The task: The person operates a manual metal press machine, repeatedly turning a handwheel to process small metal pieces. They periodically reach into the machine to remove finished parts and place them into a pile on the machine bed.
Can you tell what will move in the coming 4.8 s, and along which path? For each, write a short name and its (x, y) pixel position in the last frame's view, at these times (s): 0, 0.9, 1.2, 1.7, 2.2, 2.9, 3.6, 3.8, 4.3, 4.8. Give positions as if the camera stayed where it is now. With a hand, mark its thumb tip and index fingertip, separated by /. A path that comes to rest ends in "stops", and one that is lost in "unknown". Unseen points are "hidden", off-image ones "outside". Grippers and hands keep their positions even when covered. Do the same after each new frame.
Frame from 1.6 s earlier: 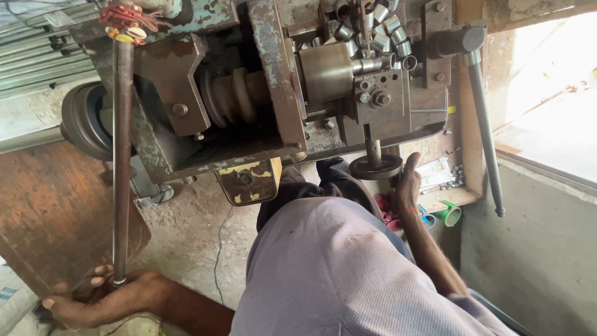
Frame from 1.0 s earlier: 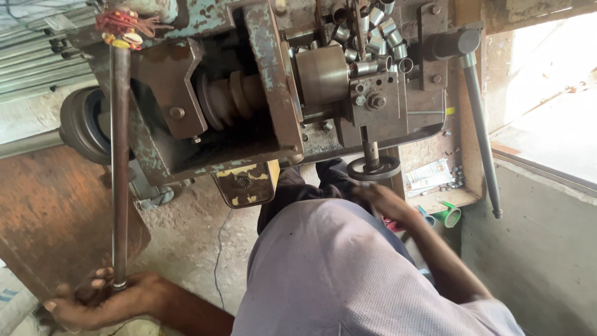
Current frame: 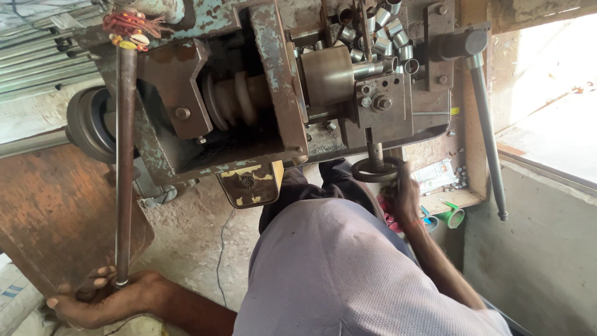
left hand: (53, 303)/(70, 279) (57, 303)/(71, 282) (58, 300)/(71, 277) (55, 296)/(74, 276) (49, 304)/(70, 280) (58, 301)/(77, 278) (102, 297)/(75, 295) (54, 307)/(72, 281) stops
right hand: (404, 164)/(383, 173) (358, 171)/(356, 172) (364, 192)/(360, 198) (368, 189)/(364, 189) (408, 163)/(384, 177) (372, 176)/(367, 183) (380, 175)/(374, 170) (356, 183)/(356, 181) (377, 178)/(373, 187) (420, 154)/(390, 164)

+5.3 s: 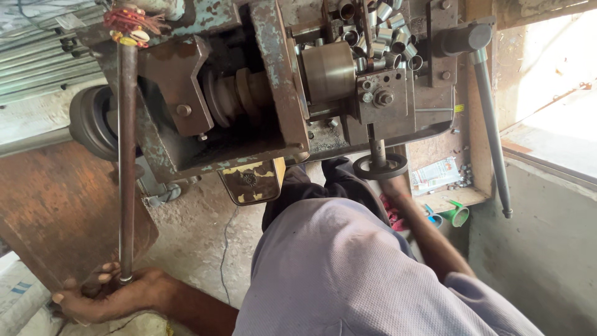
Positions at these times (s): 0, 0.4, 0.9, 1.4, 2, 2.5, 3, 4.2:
left hand: (70, 298)/(74, 280) (118, 280)/(76, 303) (56, 304)/(73, 282) (55, 303)/(71, 279) (57, 304)/(71, 280) (85, 304)/(63, 290) (54, 303)/(72, 280) (61, 303)/(76, 281)
right hand: (376, 163)/(371, 165) (362, 169)/(360, 168) (392, 170)/(388, 159) (421, 152)/(391, 162) (366, 173)/(363, 180) (359, 179)/(363, 180) (384, 182)/(380, 174) (363, 173)/(357, 178)

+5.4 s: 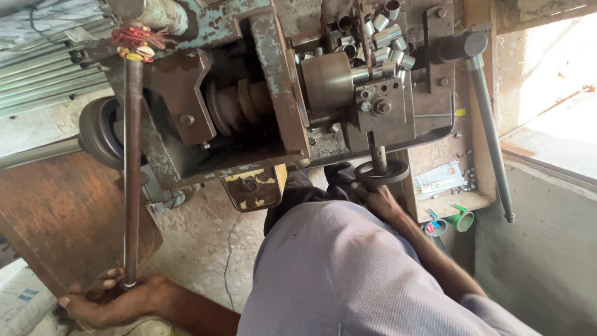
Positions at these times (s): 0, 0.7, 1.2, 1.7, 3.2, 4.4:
right hand: (362, 182)/(361, 185) (427, 151)/(400, 174) (392, 167)/(386, 166) (372, 173)/(372, 171) (356, 176)/(358, 181) (371, 184)/(369, 183)

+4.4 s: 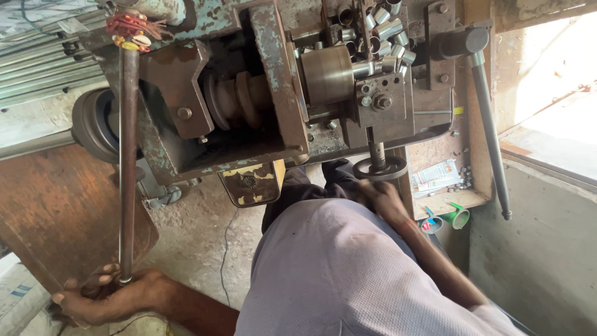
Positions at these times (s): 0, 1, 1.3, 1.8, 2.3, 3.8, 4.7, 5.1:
right hand: (369, 182)/(367, 181) (364, 168)/(361, 165) (366, 192)/(362, 195) (369, 187)/(367, 183) (409, 161)/(386, 169) (370, 171)/(370, 171) (424, 156)/(394, 163) (417, 160)/(394, 182)

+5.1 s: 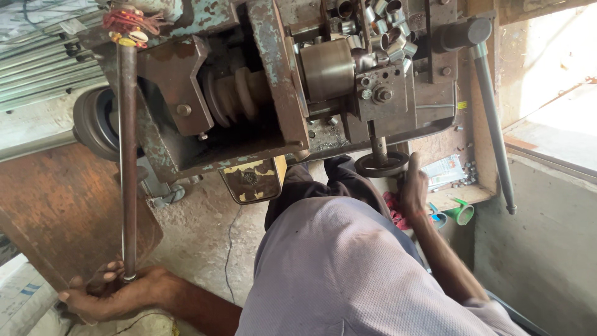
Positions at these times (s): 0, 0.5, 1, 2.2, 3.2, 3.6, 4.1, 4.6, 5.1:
right hand: (418, 156)/(395, 179) (387, 184)/(381, 192) (352, 181)/(353, 176) (398, 164)/(384, 178) (366, 177)/(364, 173) (389, 169)/(377, 176) (424, 147)/(393, 160) (397, 166)/(391, 166) (375, 168)/(372, 164)

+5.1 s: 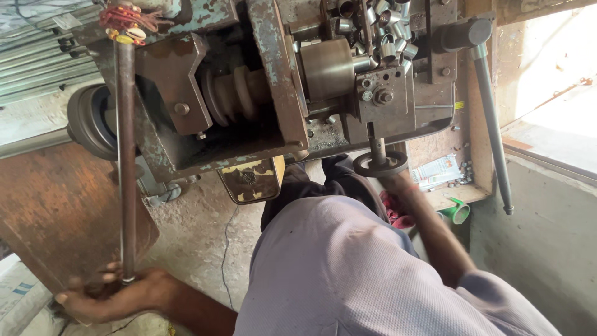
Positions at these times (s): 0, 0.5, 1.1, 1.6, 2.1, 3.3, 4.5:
left hand: (60, 302)/(65, 278) (62, 297)/(76, 275) (59, 299)/(80, 277) (73, 301)/(69, 287) (113, 275)/(77, 298) (56, 302)/(77, 280) (54, 297)/(74, 275)
right hand: (371, 167)/(368, 163) (362, 177)/(361, 174) (423, 150)/(391, 163) (382, 162)/(379, 163) (375, 167)/(369, 162) (420, 150)/(390, 168) (383, 183)/(375, 177)

